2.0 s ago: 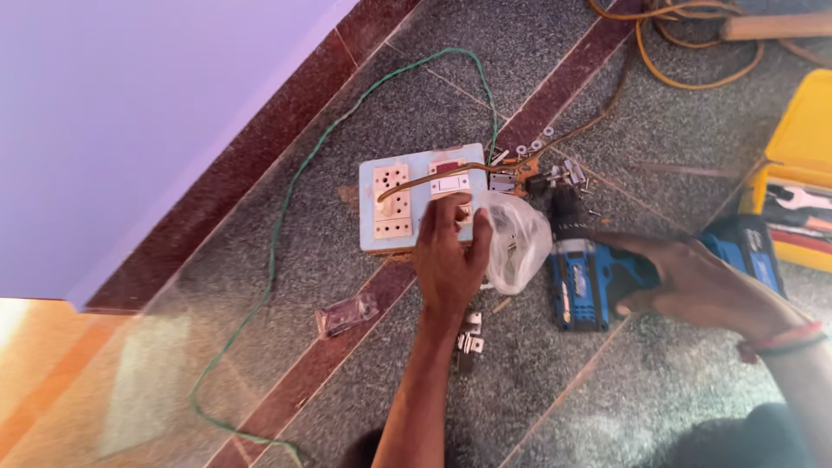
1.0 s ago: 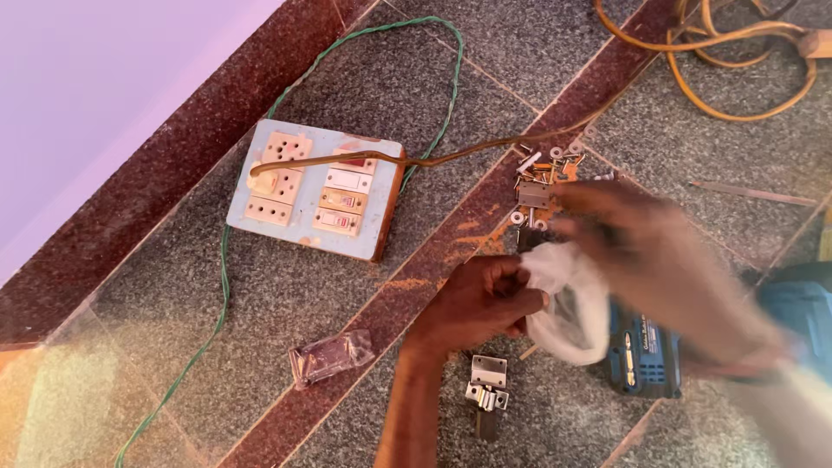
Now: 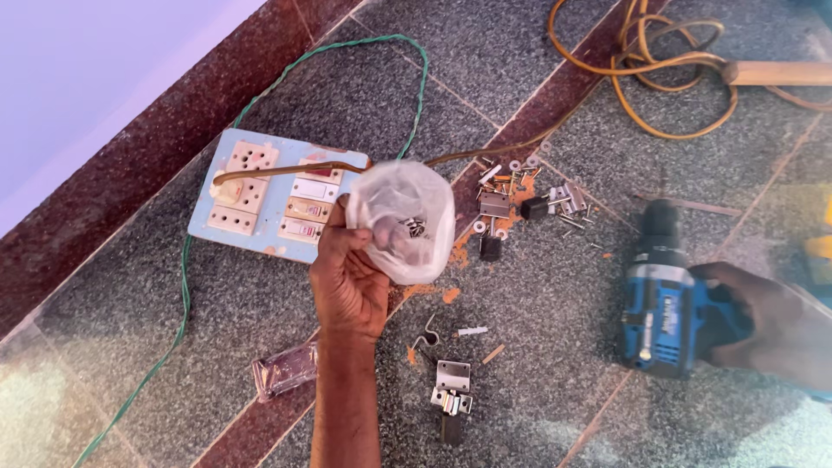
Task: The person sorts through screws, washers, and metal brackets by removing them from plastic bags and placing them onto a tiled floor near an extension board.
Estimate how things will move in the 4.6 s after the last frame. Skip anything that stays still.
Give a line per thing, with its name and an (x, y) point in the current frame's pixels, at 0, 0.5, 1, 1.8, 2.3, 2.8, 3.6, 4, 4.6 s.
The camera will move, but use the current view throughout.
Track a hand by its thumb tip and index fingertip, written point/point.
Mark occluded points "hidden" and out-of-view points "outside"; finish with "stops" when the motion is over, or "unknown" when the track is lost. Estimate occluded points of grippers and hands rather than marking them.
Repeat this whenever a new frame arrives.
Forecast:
translucent white plastic bag: (402, 221) (404, 242) (409, 234) (409, 232) (408, 232) (396, 230) (407, 233) (416, 234) (444, 239)
blue cordless drill: (673, 306) (647, 291) stops
metal bracket with black rubber foot: (493, 221) (493, 221) (493, 221) (493, 221) (493, 221) (512, 321) (516, 310) (516, 310) (489, 332)
pile of screws, washers and wall plugs: (512, 179) (512, 179) (512, 179) (511, 241) (525, 274) (499, 279) (527, 271) (498, 284) hidden
left hand: (360, 235)/(365, 190) (358, 215)/(347, 214) (367, 212)/(363, 208) (363, 207)/(368, 212) (359, 208)/(352, 209) (349, 208)/(357, 206) (362, 210)/(363, 216) (377, 210)/(378, 209) (433, 223)/(424, 196)
right hand: (704, 363)/(689, 285) (574, 174)/(580, 155) (519, 106)/(522, 100) (478, 256)/(472, 227) (517, 158)/(511, 130) (479, 241)/(473, 222) (590, 258)/(571, 201) (550, 302)/(513, 261) (483, 341)/(479, 294)

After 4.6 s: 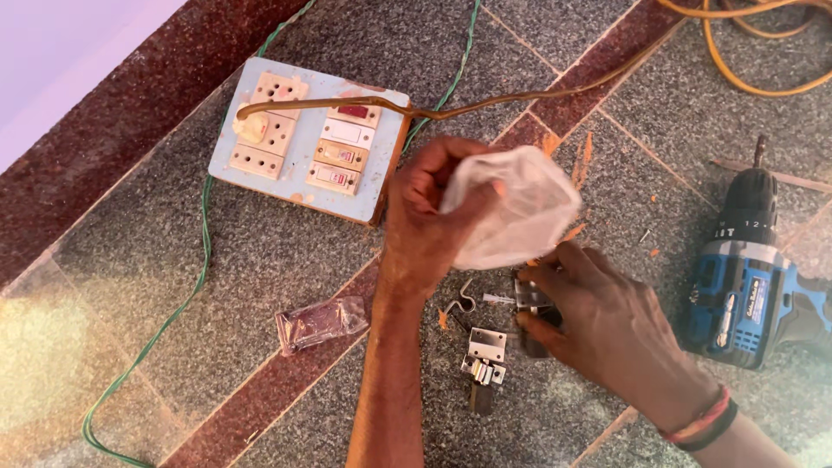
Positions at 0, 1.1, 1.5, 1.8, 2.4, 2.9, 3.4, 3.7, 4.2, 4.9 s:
translucent white plastic bag: (514, 208) (511, 221) (508, 201) (503, 190) (491, 172) (495, 179) (504, 200) (499, 188) (495, 210) (485, 213)
metal bracket with black rubber foot: (533, 312) (598, 258) (522, 336) (546, 331) (601, 318) (598, 290) (593, 250) (546, 208) hidden hidden
metal bracket with black rubber foot: (482, 381) (482, 381) (482, 381) (485, 367) (572, 307) (577, 285) (586, 247) (543, 220) hidden hidden
metal bracket with black rubber foot: (486, 348) (486, 348) (486, 348) (486, 348) (486, 348) (484, 352) (555, 251) (523, 208) hidden hidden
left hand: (500, 188)/(493, 155) (488, 174)/(490, 170) (458, 153)/(466, 156) (447, 153)/(452, 151) (424, 149)/(428, 125) (453, 163)/(451, 135) (477, 162)/(475, 154) (472, 151)/(475, 154) (483, 156)/(471, 176) (472, 162)/(470, 156)
right hand: (532, 322)/(533, 272) (614, 249)/(592, 248) (485, 356)/(514, 330) (480, 380)/(492, 329) (564, 306)/(523, 309) (469, 385)/(488, 323) (567, 304)/(535, 240) (543, 177)/(525, 182) (556, 260)/(547, 252) (463, 329)/(455, 299)

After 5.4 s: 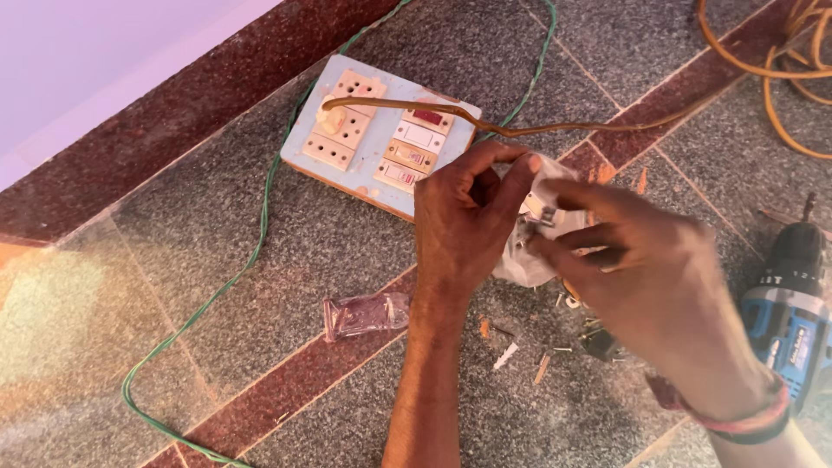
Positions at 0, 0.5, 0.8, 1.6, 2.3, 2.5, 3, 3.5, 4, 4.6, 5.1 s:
translucent white plastic bag: (539, 221) (555, 201) (561, 219) (519, 187) (518, 186) (512, 190) (524, 211) (499, 184) stops
metal bracket with black rubber foot: (602, 339) (602, 339) (602, 339) (644, 339) (548, 205) (527, 211) hidden hidden hidden hidden hidden
left hand: (534, 158)/(531, 158) (514, 142)/(515, 136) (528, 175)/(520, 158) (490, 138)/(463, 116) (475, 130)/(479, 145) (486, 133)/(484, 135) (498, 164)/(493, 149) (634, 250)/(637, 240) (586, 273)/(583, 264) (583, 258)/(591, 245) (602, 245)/(598, 239)
right hand: (560, 237)/(561, 201) (588, 213)/(586, 214) (641, 254)/(637, 233) (642, 337)/(624, 320) (529, 189)/(548, 177) (515, 220)/(515, 176) (523, 249)/(527, 166) (643, 289)/(637, 266) (650, 279)/(642, 269) (618, 261)/(608, 252) (643, 264)/(624, 247)

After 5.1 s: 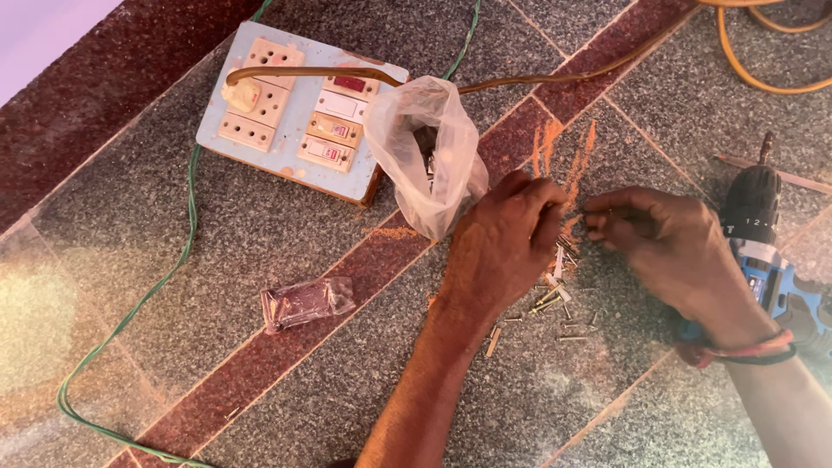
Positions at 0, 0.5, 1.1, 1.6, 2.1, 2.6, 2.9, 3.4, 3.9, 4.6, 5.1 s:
left hand: (558, 210)/(554, 204) (541, 212)/(535, 205) (523, 223)/(515, 225) (528, 238)/(513, 225) (522, 234)/(511, 213) (521, 225)/(515, 228) (520, 230)/(515, 226) (518, 226)/(511, 216) (519, 221)/(513, 224) (522, 225)/(513, 217) (522, 220)/(513, 211)
right hand: (607, 227)/(587, 209) (491, 144)/(487, 117) (588, 247)/(581, 227) (595, 241)/(591, 229) (519, 152)/(527, 135) (594, 253)/(587, 233) (594, 234)/(598, 224) (508, 112)/(518, 100) (579, 233)/(569, 205) (562, 218)/(570, 201) (579, 162)/(589, 145)

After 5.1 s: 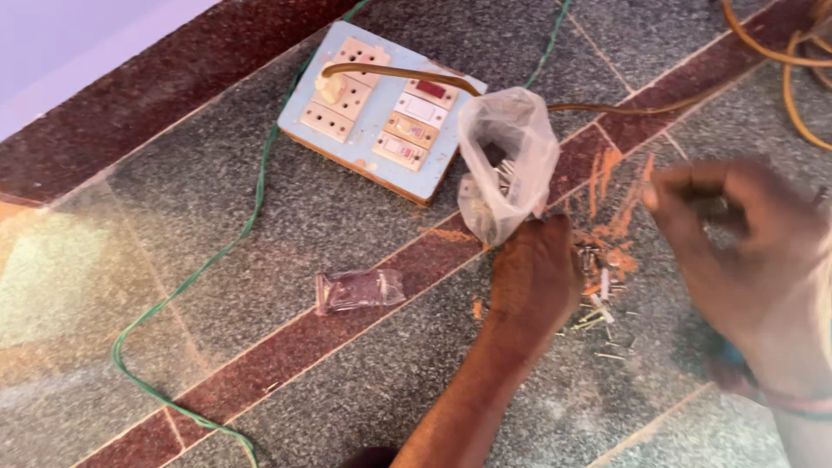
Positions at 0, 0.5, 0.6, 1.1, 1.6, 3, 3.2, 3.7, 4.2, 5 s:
left hand: (568, 248)/(560, 239) (571, 260)/(563, 245) (570, 259)/(563, 246) (570, 266)/(558, 236) (568, 261)/(557, 235) (573, 260)/(572, 252) (576, 261)/(576, 248) (578, 255)/(570, 247) (570, 257)/(564, 254) (560, 237)/(542, 246)
right hand: (652, 201)/(663, 187) (612, 262)/(599, 241) (610, 263)/(597, 243) (609, 273)/(607, 255) (615, 274)/(615, 263) (609, 271)/(602, 257) (618, 272)/(615, 261) (616, 197)/(622, 179) (636, 260)/(633, 235) (630, 231)/(629, 217)

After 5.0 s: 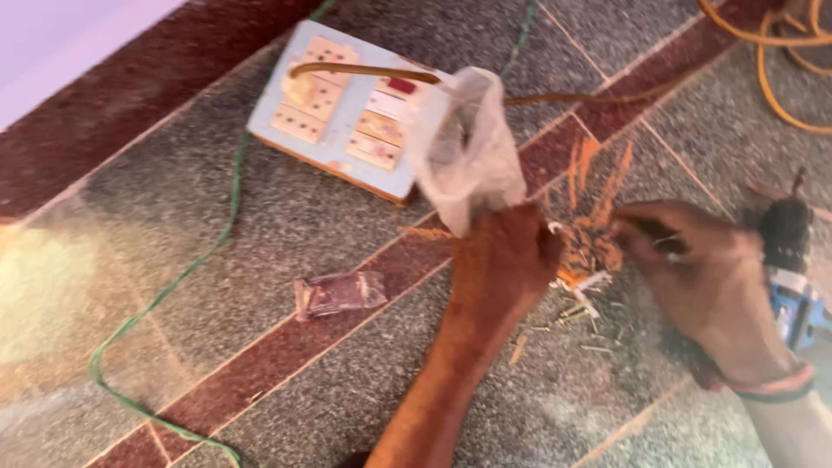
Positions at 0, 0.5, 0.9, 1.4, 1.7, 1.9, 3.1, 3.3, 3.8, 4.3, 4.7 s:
translucent white plastic bag: (467, 149) (467, 149) (467, 149) (477, 168) (536, 212) (542, 201) (561, 205) (558, 202) (562, 202) stops
left hand: (553, 232)/(536, 241) (559, 296)/(535, 302) (409, 139)/(386, 154) (441, 160)/(431, 162) (493, 201)/(491, 199) (521, 192)/(502, 193) (536, 160)/(497, 135) (535, 176)/(510, 135) (518, 188)/(518, 119) (508, 198)/(527, 129) (520, 202)/(543, 139)
right hand: (622, 223)/(620, 209) (615, 212)/(617, 197) (642, 341)/(635, 318) (517, 230)/(486, 173) (594, 287)/(573, 265) (575, 262)/(580, 249) (631, 304)/(632, 271) (633, 301)/(631, 279) (650, 262)/(648, 238) (654, 308)/(649, 286) (634, 316)/(633, 299)

